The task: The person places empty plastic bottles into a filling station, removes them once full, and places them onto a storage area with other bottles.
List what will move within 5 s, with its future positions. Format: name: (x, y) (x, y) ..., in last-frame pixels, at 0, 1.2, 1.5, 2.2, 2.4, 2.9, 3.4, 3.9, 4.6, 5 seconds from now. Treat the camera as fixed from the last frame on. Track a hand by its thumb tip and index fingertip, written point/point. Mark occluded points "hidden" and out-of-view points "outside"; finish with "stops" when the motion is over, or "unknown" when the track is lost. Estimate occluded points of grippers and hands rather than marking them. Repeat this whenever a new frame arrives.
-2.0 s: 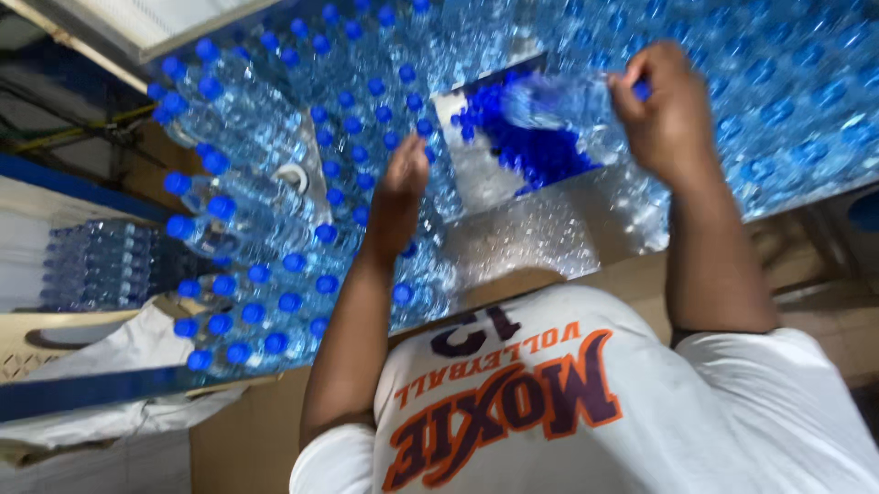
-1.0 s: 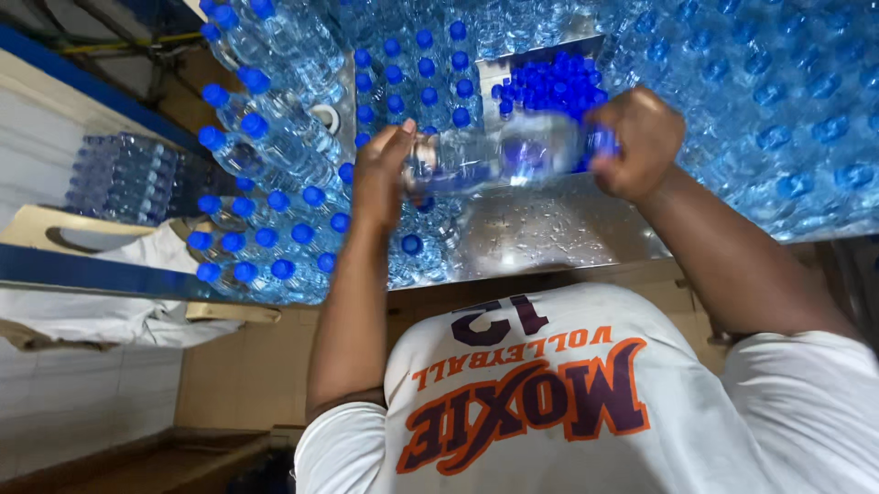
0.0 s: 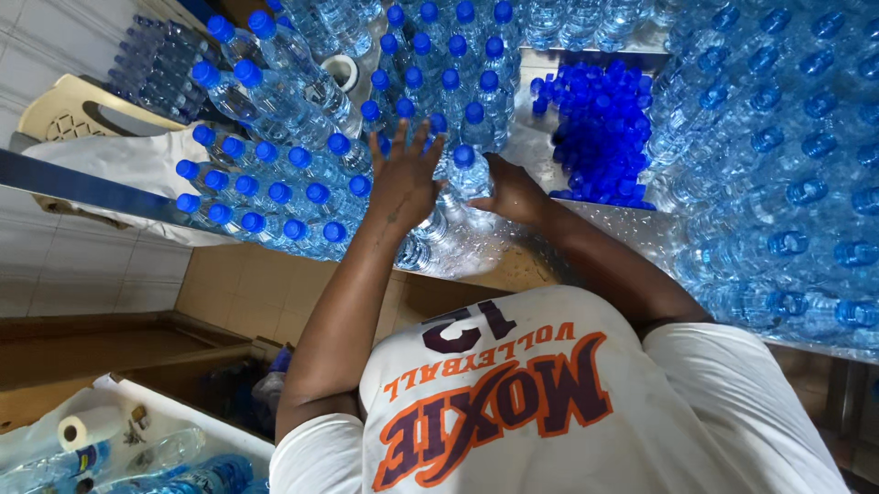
clear plastic bottle with blue cap: hidden hidden (663, 122) (562, 157) (513, 151) (475, 177) (493, 221) (454, 226) (444, 230) (439, 232)
left hand: (442, 183)/(441, 139) (450, 185)/(452, 128) (446, 191)/(447, 135) (498, 166)/(482, 145) (433, 149)/(430, 147) (384, 175)/(385, 173) (443, 297)/(427, 251) (416, 255)/(421, 181) (458, 236)/(457, 178) (459, 185)/(452, 129)
right hand: (464, 207)/(475, 159) (655, 109)/(674, 114) (688, 91)/(700, 76) (673, 121)/(636, 119) (619, 160)/(627, 126) (575, 174)/(563, 162) (545, 176)/(545, 175) (435, 230)/(459, 209) (531, 161)/(536, 157) (612, 99)/(617, 89)

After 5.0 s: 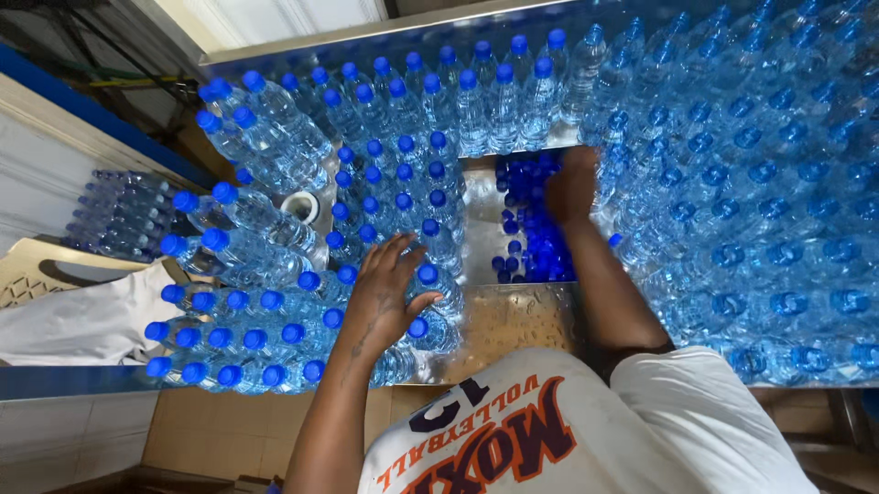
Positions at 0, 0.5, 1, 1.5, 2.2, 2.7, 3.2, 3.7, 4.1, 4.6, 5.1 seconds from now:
clear plastic bottle with blue cap: hidden hidden (478, 246) (423, 296) (416, 376) (427, 407) (419, 379) stops
left hand: (443, 299)/(427, 249) (440, 303)/(424, 253) (357, 237)/(402, 222) (323, 306)/(338, 293) (373, 424)/(340, 387) (376, 441)/(355, 388) (412, 408)/(420, 365) (409, 411)/(402, 347) (407, 358)/(384, 312) (415, 350)/(387, 302) (315, 250)/(388, 236)
right hand: (558, 183)/(561, 174) (597, 152)/(614, 142) (561, 182)/(548, 179) (490, 288)/(521, 262) (499, 308)/(512, 338) (410, 400)/(421, 375) (470, 324)/(479, 315) (500, 245)/(503, 233) (597, 105)/(638, 96) (607, 124)/(622, 114) (535, 237)/(528, 239)

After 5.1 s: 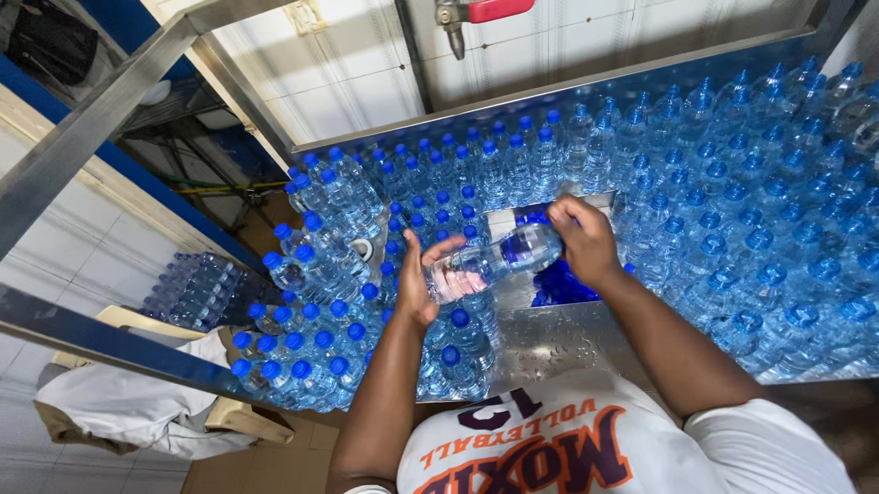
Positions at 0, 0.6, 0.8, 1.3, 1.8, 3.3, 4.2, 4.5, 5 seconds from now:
clear plastic bottle with blue cap: (497, 258) (477, 285) (496, 289) (495, 239) (519, 228) (505, 216) stops
clear plastic bottle with blue cap: hidden hidden hidden hidden hidden hidden hidden (544, 203) (505, 275)
left hand: (398, 236)/(446, 238) (428, 290)/(436, 286) (469, 327)/(452, 290) (456, 290)/(446, 262) (500, 304)/(475, 260) (497, 307)/(478, 264) (489, 290)/(465, 254) (429, 242)/(437, 239) (435, 263)/(444, 265)
right hand: (560, 211)/(555, 217) (546, 254)/(560, 228) (569, 227)/(552, 233) (577, 202)/(536, 209) (500, 238)/(524, 224) (612, 228)/(620, 227) (609, 141)/(614, 123) (585, 171)/(583, 170) (577, 249)/(578, 233)

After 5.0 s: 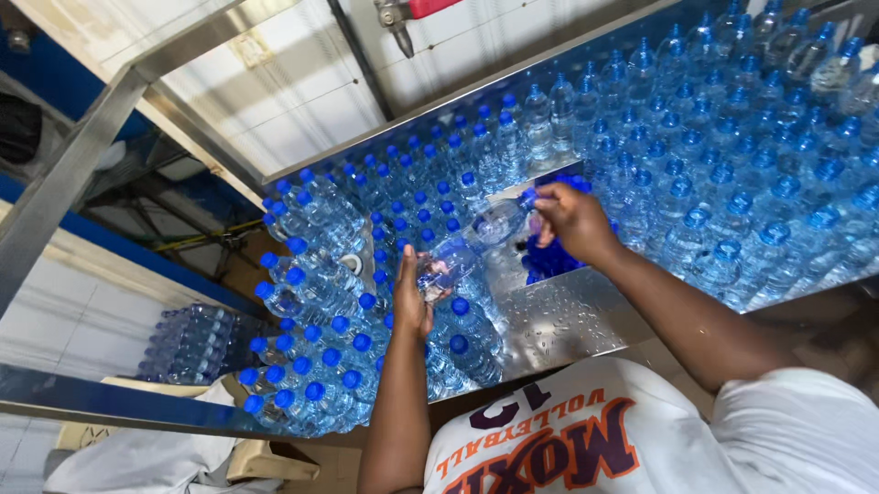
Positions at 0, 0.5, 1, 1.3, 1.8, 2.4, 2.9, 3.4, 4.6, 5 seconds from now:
clear plastic bottle with blue cap: (477, 242) (469, 261) (493, 218) (511, 161) (473, 204) (477, 211) stops
clear plastic bottle with blue cap: hidden hidden hidden hidden hidden (535, 114) (541, 126) (537, 157) (511, 262) (499, 216)
left hand: (411, 248)/(420, 250) (409, 254)/(418, 258) (482, 266)/(456, 237) (493, 269)/(458, 218) (476, 280)/(449, 248) (492, 271)/(470, 236) (482, 271)/(459, 245) (443, 236)/(437, 227) (504, 310)/(499, 293) (470, 280)/(438, 240)
right hand: (540, 207)/(538, 192) (519, 224)/(528, 219) (540, 163)/(524, 185) (495, 207)/(503, 190) (472, 235)/(481, 211) (521, 190)/(523, 196) (533, 99)/(531, 85) (546, 128)/(553, 128) (525, 204)/(526, 219) (478, 206)/(482, 197)

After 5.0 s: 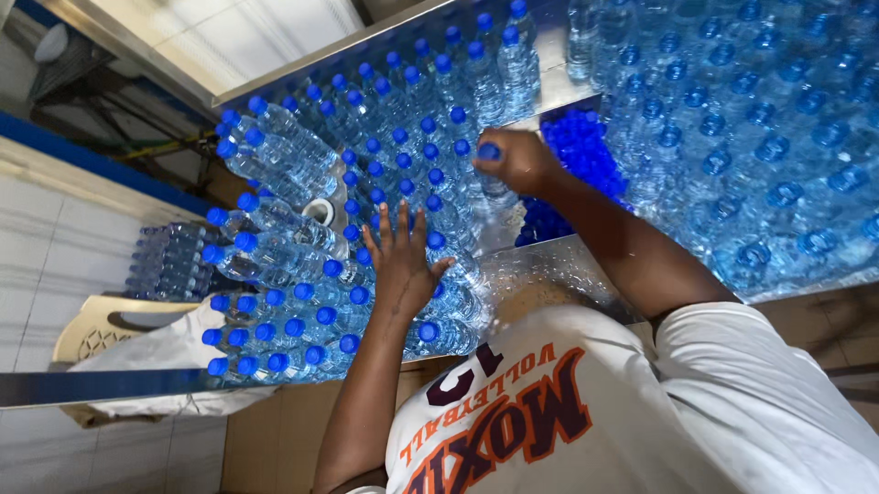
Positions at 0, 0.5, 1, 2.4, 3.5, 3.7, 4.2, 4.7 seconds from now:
clear plastic bottle with blue cap: (496, 182) (473, 185) stops
clear plastic bottle with blue cap: hidden hidden hidden (462, 213) (462, 195) (486, 194) (471, 216) (472, 217)
left hand: (456, 262)/(421, 214) (356, 208)/(322, 192) (223, 264)/(256, 239) (411, 248)/(392, 213) (410, 234)/(391, 205) (447, 226)/(432, 207) (457, 251)/(441, 225) (461, 251)/(443, 212)
right hand: (471, 170)/(478, 158) (493, 217)/(500, 195) (517, 217)/(514, 224) (555, 173)/(534, 153) (574, 129)/(504, 143) (511, 181)/(514, 168) (465, 236)/(474, 194) (520, 222)/(517, 209)

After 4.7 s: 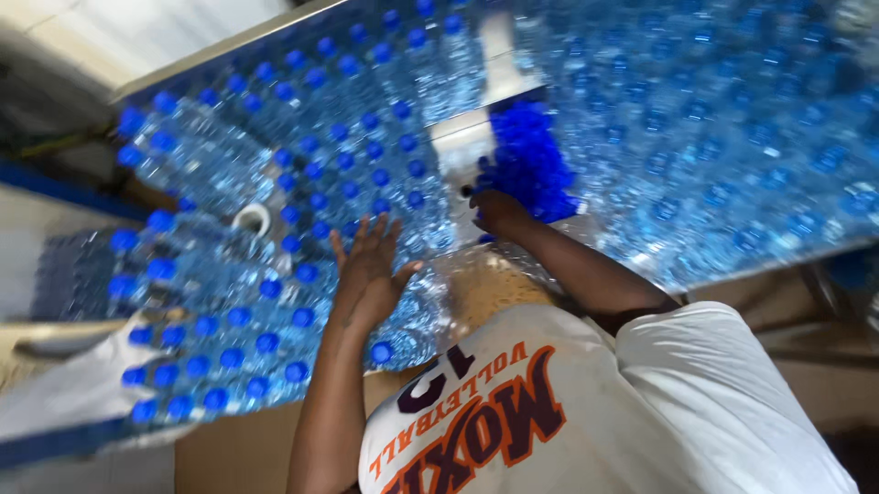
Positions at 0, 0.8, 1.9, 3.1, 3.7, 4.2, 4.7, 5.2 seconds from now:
clear plastic bottle with blue cap: hidden (604, 255) (401, 237) (438, 267) (434, 265) (434, 265) (434, 265) hidden
clear plastic bottle with blue cap: hidden hidden hidden hidden hidden hidden (610, 202) (447, 319)
left hand: (421, 267)/(398, 226) (408, 298)/(392, 242) (319, 253)/(329, 248) (403, 272)/(357, 225) (364, 265)/(264, 224) (203, 257)/(233, 239) (223, 273)/(253, 239) (366, 344)/(369, 294)
right hand: (476, 221)/(472, 208) (629, 223)/(633, 217) (479, 179)/(482, 186) (453, 277)/(441, 245) (473, 206)/(470, 200) (628, 138)/(662, 128) (615, 174)/(621, 165) (536, 273)/(514, 265)

